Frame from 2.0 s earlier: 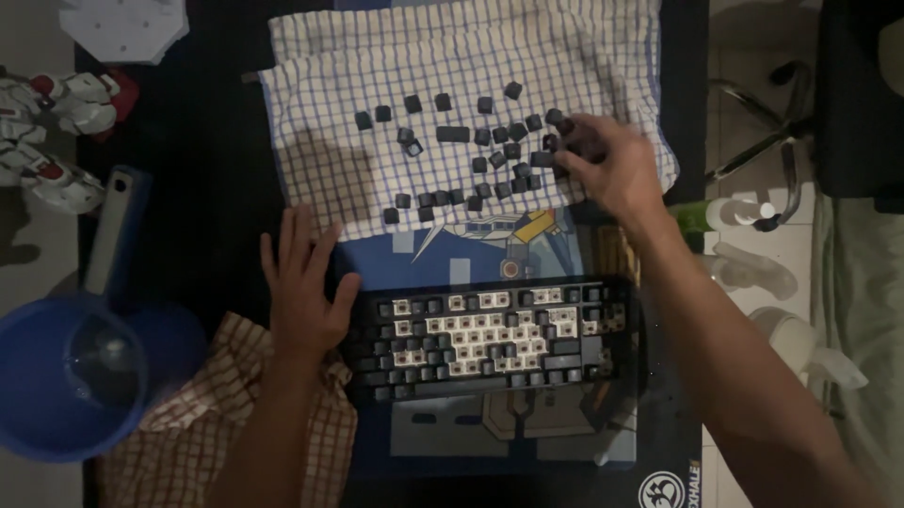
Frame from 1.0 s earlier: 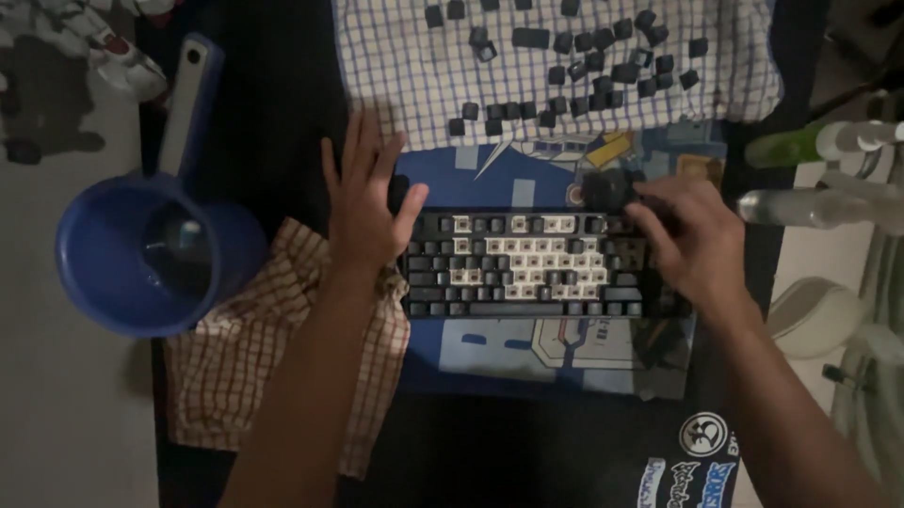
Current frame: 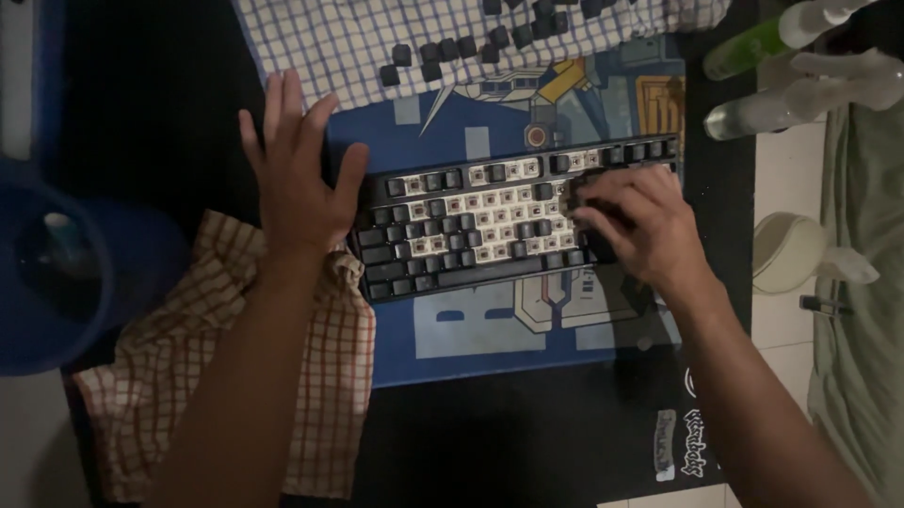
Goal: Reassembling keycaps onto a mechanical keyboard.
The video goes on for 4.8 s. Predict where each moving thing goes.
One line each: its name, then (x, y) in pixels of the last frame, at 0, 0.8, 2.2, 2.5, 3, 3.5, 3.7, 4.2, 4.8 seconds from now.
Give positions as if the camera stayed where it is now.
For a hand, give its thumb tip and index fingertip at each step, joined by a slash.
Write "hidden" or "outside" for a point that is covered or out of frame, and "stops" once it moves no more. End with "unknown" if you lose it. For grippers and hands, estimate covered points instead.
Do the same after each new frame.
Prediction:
black keycap: (573, 195) (576, 188) (553, 163) stops
black keycap: hidden hidden hidden hidden outside (448, 71) (394, 155) (384, 176) (394, 173)
left hand: (365, 147)/(332, 101) (362, 151)/(330, 103) (364, 136)/(323, 70) (360, 137)/(322, 71) (359, 139)/(317, 76) (348, 134)/(305, 75) (342, 136)/(297, 77) stops
right hand: (581, 216)/(587, 192) (593, 211)/(591, 192) (601, 20)/outside outside outside (453, 84)/(451, 63) (399, 170)/(394, 146) (390, 192)/(383, 171) (401, 176)/(397, 159)

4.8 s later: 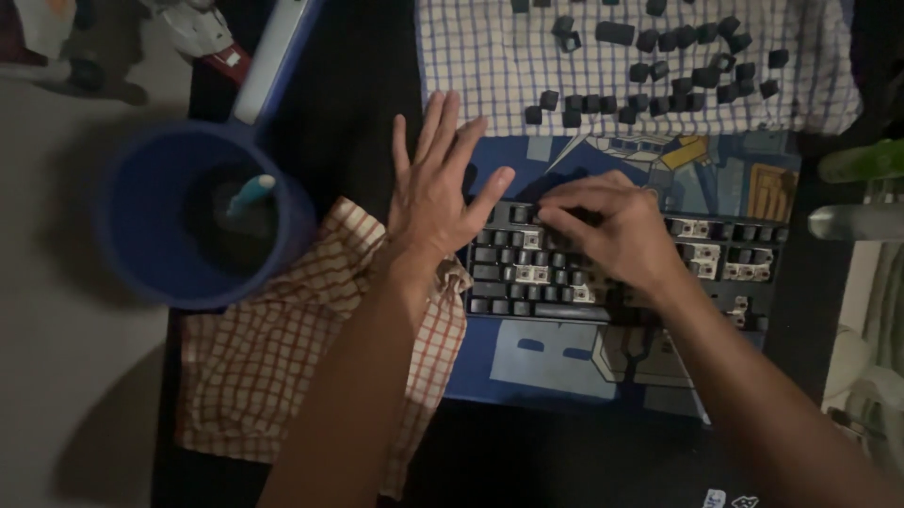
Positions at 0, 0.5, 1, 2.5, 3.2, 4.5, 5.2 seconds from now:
black keycap: (538, 213) (521, 222) stops
black keycap: hidden hidden hidden (724, 55) (685, 202) (624, 220) (616, 225)
right hand: (549, 217)/(548, 202) (599, 155)/(600, 143) (615, 115)/(617, 84) (716, 81)/(726, 54) (680, 219)/(692, 193) (621, 233)/(625, 215) (636, 152)/(635, 130)

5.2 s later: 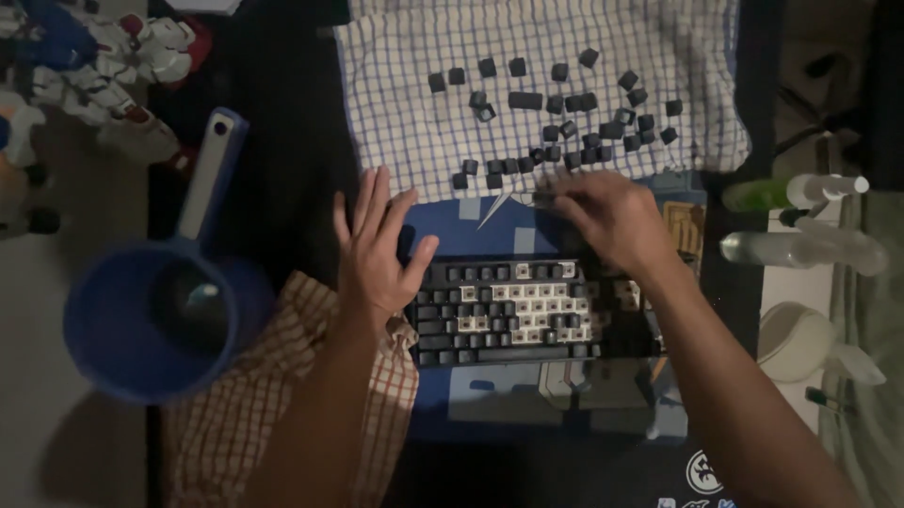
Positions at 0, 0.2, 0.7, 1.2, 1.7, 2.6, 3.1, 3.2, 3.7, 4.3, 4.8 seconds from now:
black keycap: hidden hidden hidden (552, 154) (544, 151) (494, 293) (467, 301) stops
right hand: (562, 203)/(558, 183) (551, 182)/(556, 160) (536, 182)/(532, 158) (558, 175)/(563, 148) (546, 171)/(542, 144) (498, 307)/(498, 285) (471, 311)/(472, 296) (472, 311)/(473, 298) (476, 312)/(473, 301) (507, 282)/(500, 268) (546, 206)/(545, 173)

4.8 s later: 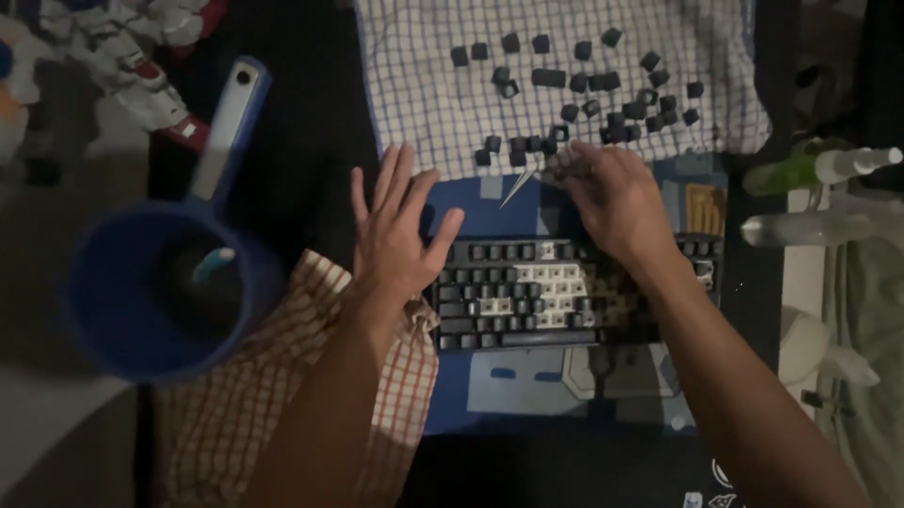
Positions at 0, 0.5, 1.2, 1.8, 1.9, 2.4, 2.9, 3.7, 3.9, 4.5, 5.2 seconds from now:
black keycap: (559, 134) (562, 137) (563, 156) stops
black keycap: hidden hidden hidden hidden hidden (637, 137) (650, 126) (621, 223) (602, 256) (595, 254) (591, 251)
right hand: (574, 182)/(576, 146) (569, 164)/(580, 130) (580, 170)/(576, 167) (580, 176)/(571, 148) (606, 157)/(604, 126) (625, 158)/(640, 129) (645, 148)/(657, 116) (623, 238)/(623, 215) (609, 274)/(608, 249) (599, 268)/(596, 248) (598, 254)/(602, 236)

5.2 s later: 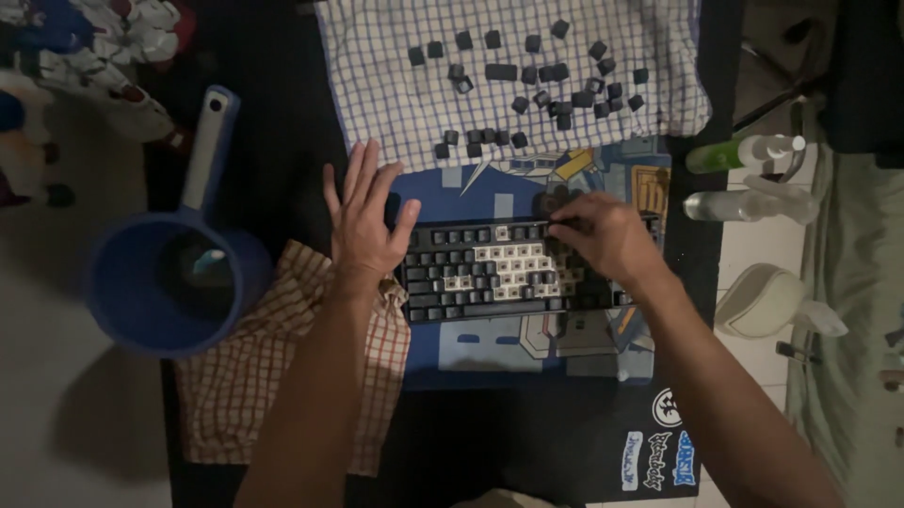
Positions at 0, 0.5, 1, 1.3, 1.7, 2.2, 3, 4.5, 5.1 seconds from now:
black keycap: (636, 102) (636, 102) (636, 102) (636, 102) (636, 102) (636, 107) (610, 131) (560, 294) (567, 319)
left hand: (415, 199)/(397, 166) (390, 188)/(391, 167) (409, 196)/(401, 170) (410, 198)/(400, 169) (410, 195)/(400, 166) (410, 195)/(400, 165) (409, 194)/(398, 161) (414, 197)/(396, 172) (481, 344)/(471, 302)
right hand: (556, 231)/(560, 214) (651, 135)/(657, 123) (617, 122)/(623, 93) (608, 127)/(617, 98) (616, 129)/(654, 82) (625, 128)/(636, 111) (606, 155)/(614, 136) (556, 299)/(559, 278) (558, 309)/(563, 287)

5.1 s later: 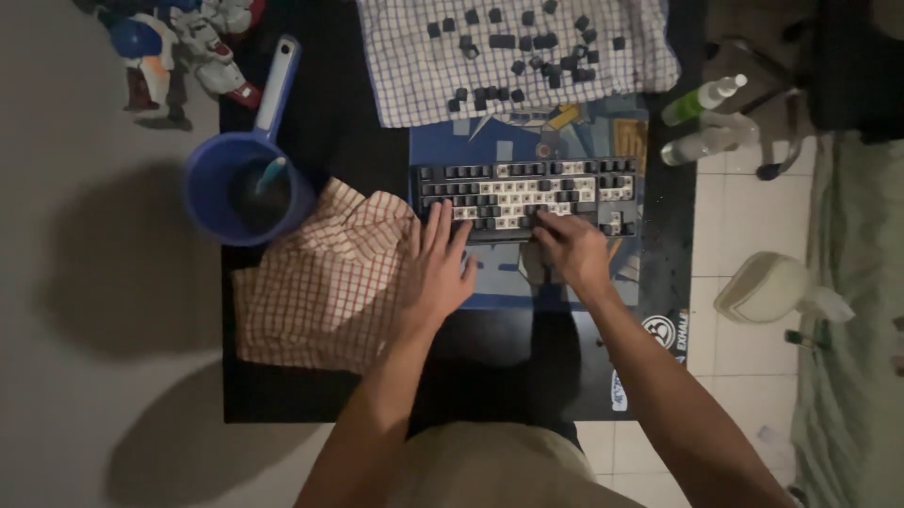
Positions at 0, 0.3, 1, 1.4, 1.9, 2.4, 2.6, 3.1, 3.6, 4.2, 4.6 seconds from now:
left hand: (473, 257)/(466, 223) (463, 273)/(461, 232) (460, 275)/(452, 239) (461, 282)/(453, 253) (468, 287)/(460, 258) (464, 283)/(457, 254) (463, 282)/(455, 254) (462, 272)/(456, 243) (481, 183)/(465, 146) (459, 93)/(444, 64) (457, 70)/(443, 36)
right hand: (538, 231)/(543, 213) (537, 236)/(543, 226) (554, 258)/(539, 233) (556, 252)/(551, 232) (545, 229)/(550, 219) (539, 226)/(548, 218) (541, 228)/(547, 221) (548, 240)/(544, 229) (583, 154)/(590, 130) (549, 67)/(551, 44) (507, 52)/(506, 27)

